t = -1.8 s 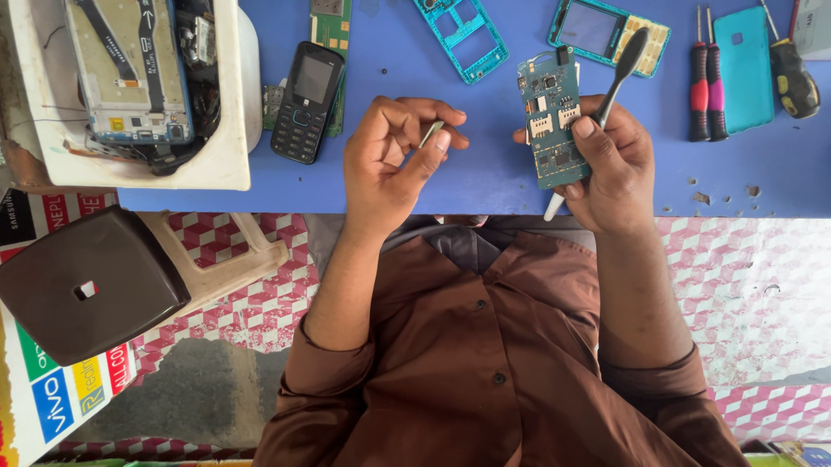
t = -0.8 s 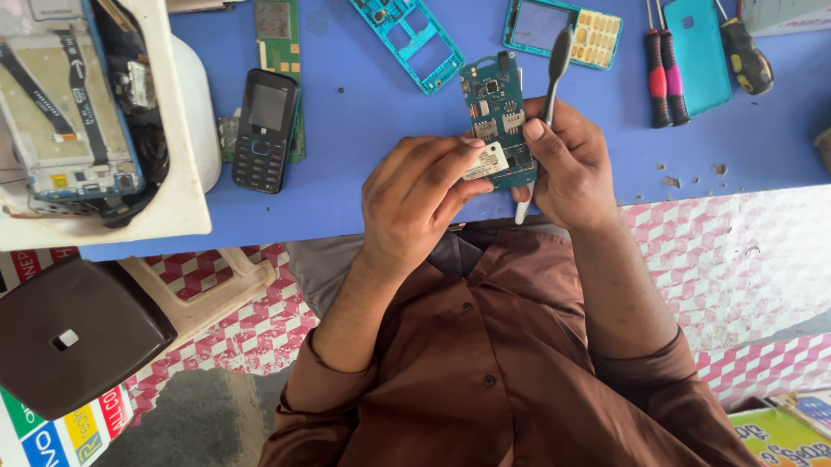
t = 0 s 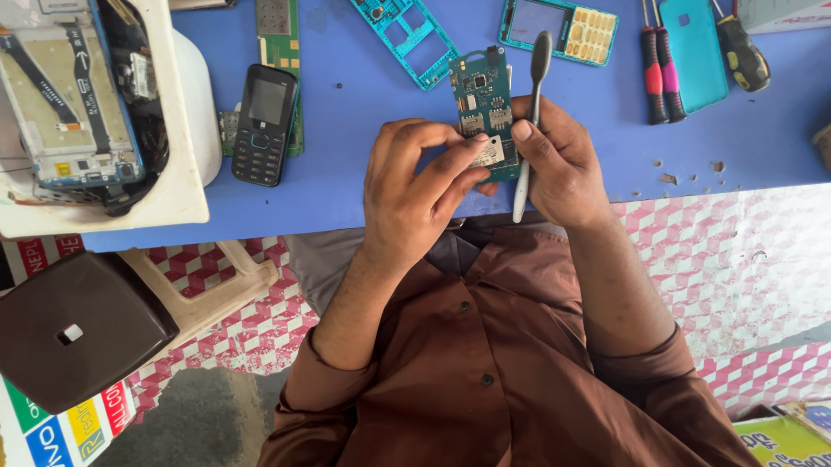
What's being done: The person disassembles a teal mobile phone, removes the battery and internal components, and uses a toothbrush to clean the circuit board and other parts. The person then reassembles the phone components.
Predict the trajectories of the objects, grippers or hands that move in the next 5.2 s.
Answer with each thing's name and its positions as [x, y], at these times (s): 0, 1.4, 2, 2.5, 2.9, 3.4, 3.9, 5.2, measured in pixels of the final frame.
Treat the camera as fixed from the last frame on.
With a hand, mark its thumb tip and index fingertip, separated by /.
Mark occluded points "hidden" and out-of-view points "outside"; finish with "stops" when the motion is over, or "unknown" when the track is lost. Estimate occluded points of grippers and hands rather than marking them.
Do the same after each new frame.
teal phone circuit board: [486, 117] [485, 112] [483, 114] [485, 119] [484, 127] [468, 121] [469, 113] [441, 146]
metal shield cover with white label: [487, 152] [483, 156] [485, 158] [484, 165] [487, 172] [473, 165] [470, 157] [461, 178]
black and white toothbrush: [531, 126] [530, 136] [528, 147] [526, 152] [527, 154] [520, 154] [520, 148] [504, 160]
left hand: [488, 170]/[482, 135] [479, 166]/[481, 137] [474, 166]/[477, 132] [474, 167]/[477, 141] [483, 177]/[479, 147] [470, 176]/[465, 143] [466, 169]/[440, 112] [438, 154]/[429, 113]
right hand: [523, 126]/[497, 117] [517, 138]/[494, 124] [513, 155]/[494, 123] [499, 178]/[492, 127] [500, 183]/[492, 127] [499, 179]/[485, 136] [493, 164]/[482, 130] [479, 173]/[468, 141]

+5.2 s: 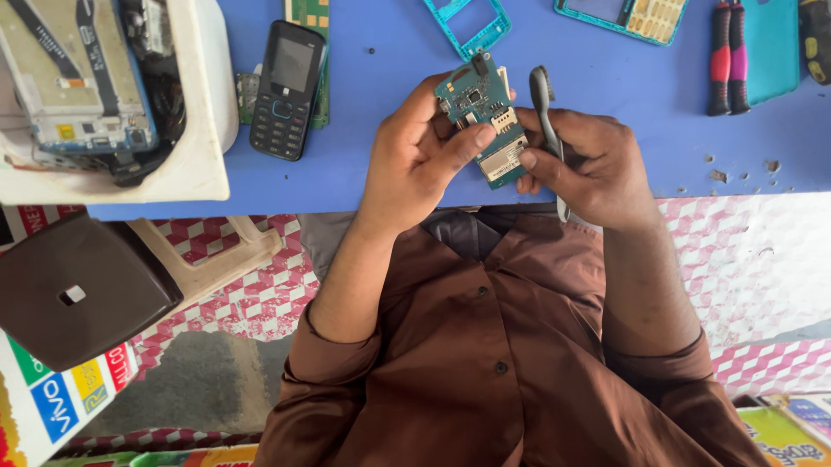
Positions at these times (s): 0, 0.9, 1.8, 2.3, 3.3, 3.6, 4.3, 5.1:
teal phone circuit board: [487, 119] [466, 119] [482, 122] [474, 117] [478, 111] stops
metal shield cover with white label: [504, 158] [477, 170] [485, 174] [487, 161] [488, 163] [486, 161] stops
black and white toothbrush: [552, 143] [529, 154] [523, 163] [542, 144] [555, 128] [551, 124] [550, 120] [542, 120]
left hand: [486, 128]/[481, 80] [474, 118]/[478, 92] [489, 119]/[485, 98] [482, 115]/[475, 94] [486, 113]/[472, 72] [487, 114]/[471, 76] [484, 114]/[467, 85] [479, 113]/[458, 68]
right hand: [522, 154]/[514, 118] [476, 184]/[493, 148] [476, 190]/[492, 161] [481, 171]/[504, 135] [495, 152]/[518, 144] [494, 145]/[516, 136] [493, 147]/[513, 138] [490, 146]/[508, 137]

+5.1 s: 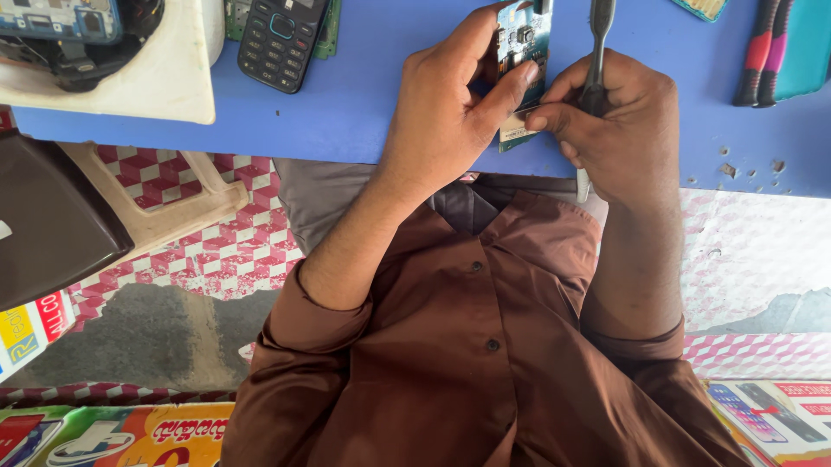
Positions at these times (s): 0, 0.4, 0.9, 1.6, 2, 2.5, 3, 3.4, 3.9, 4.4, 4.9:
metal shield cover with white label: [517, 127] [515, 126] [516, 123] [516, 124] [514, 125] [512, 127] [511, 127] [509, 123] [511, 119] [521, 113] [542, 102]
black and white toothbrush: [593, 91] [593, 91] [594, 89] [592, 89] [590, 89] [587, 89] [587, 91] [589, 91] [591, 91] [598, 87] [609, 110]
left hand: [532, 65]/[521, 5] [534, 63]/outside [534, 62]/[517, 5] [536, 63]/[518, 14] [536, 63]/[516, 0] [532, 64]/[517, 3] [532, 67]/[514, 31] [530, 64]/[510, 45] [531, 60]/[515, 33] [538, 60]/[528, 23] [550, 118]/[548, 30]
right hand: [528, 110]/[551, 103] [529, 108]/[552, 100] [527, 107]/[554, 99] [527, 105]/[550, 101] [526, 107]/[549, 102] [526, 107]/[548, 102] [522, 109]/[549, 110] [516, 105]/[548, 106] [520, 97]/[557, 90] [532, 98]/[561, 94] [541, 103]/[581, 110]

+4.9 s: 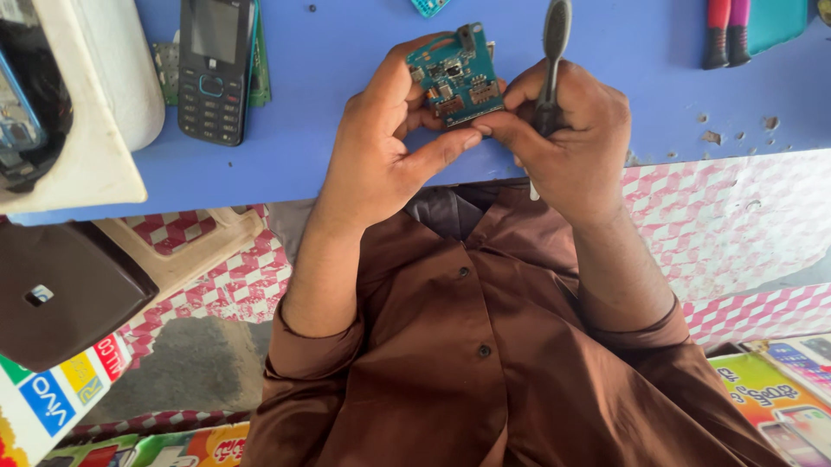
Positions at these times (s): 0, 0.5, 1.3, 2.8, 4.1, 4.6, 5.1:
teal phone circuit board: [458, 82] [449, 71] [445, 80] [399, 70] [445, 88] stops
metal shield cover with white label: [473, 117] [483, 117] [482, 122] [428, 108] [461, 129] stops
black and white toothbrush: [547, 105] [583, 95] [551, 117] [610, 88] [536, 131] [537, 132] [525, 143]
left hand: [480, 134]/[451, 51] [469, 115]/[441, 48] [469, 122]/[445, 60] [376, 66]/[380, 28] [431, 79]/[429, 65] [440, 92]/[425, 31] [441, 91]/[433, 35]
right hand: [478, 113]/[519, 112] [531, 94]/[525, 94] [493, 122]/[516, 122] [654, 55]/[580, 63] [473, 165]/[493, 102] [466, 160]/[495, 107] [459, 167]/[481, 120]

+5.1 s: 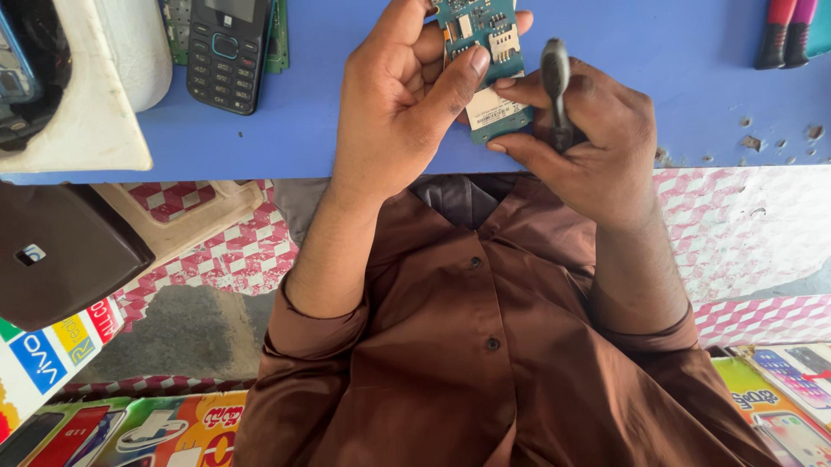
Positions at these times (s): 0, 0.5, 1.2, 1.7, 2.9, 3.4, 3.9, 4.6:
teal phone circuit board: [486, 54] [484, 54] [496, 48] [496, 52] [500, 64] [455, 43] [454, 58] [465, 102]
metal shield cover with white label: [495, 105] [495, 104] [516, 100] [513, 104] [525, 103] [479, 97] [469, 103] [460, 88]
black and white toothbrush: [560, 123] [566, 130] [594, 93] [591, 90] [582, 100] [650, 86] [634, 86] [613, 126]
left hand: [480, 53]/outside [477, 50]/outside [502, 67]/[495, 22] [507, 69]/[497, 28] [509, 89]/[495, 53] [458, 48]/outside [437, 47]/[447, 7] [401, 71]/[402, 88]
right hand: [485, 144]/[516, 94] [490, 142]/[523, 117] [521, 93]/[547, 90] [513, 93]/[553, 93] [494, 112]/[557, 102] [695, 49]/[628, 47] [631, 72]/[605, 52] [636, 58]/[606, 96]

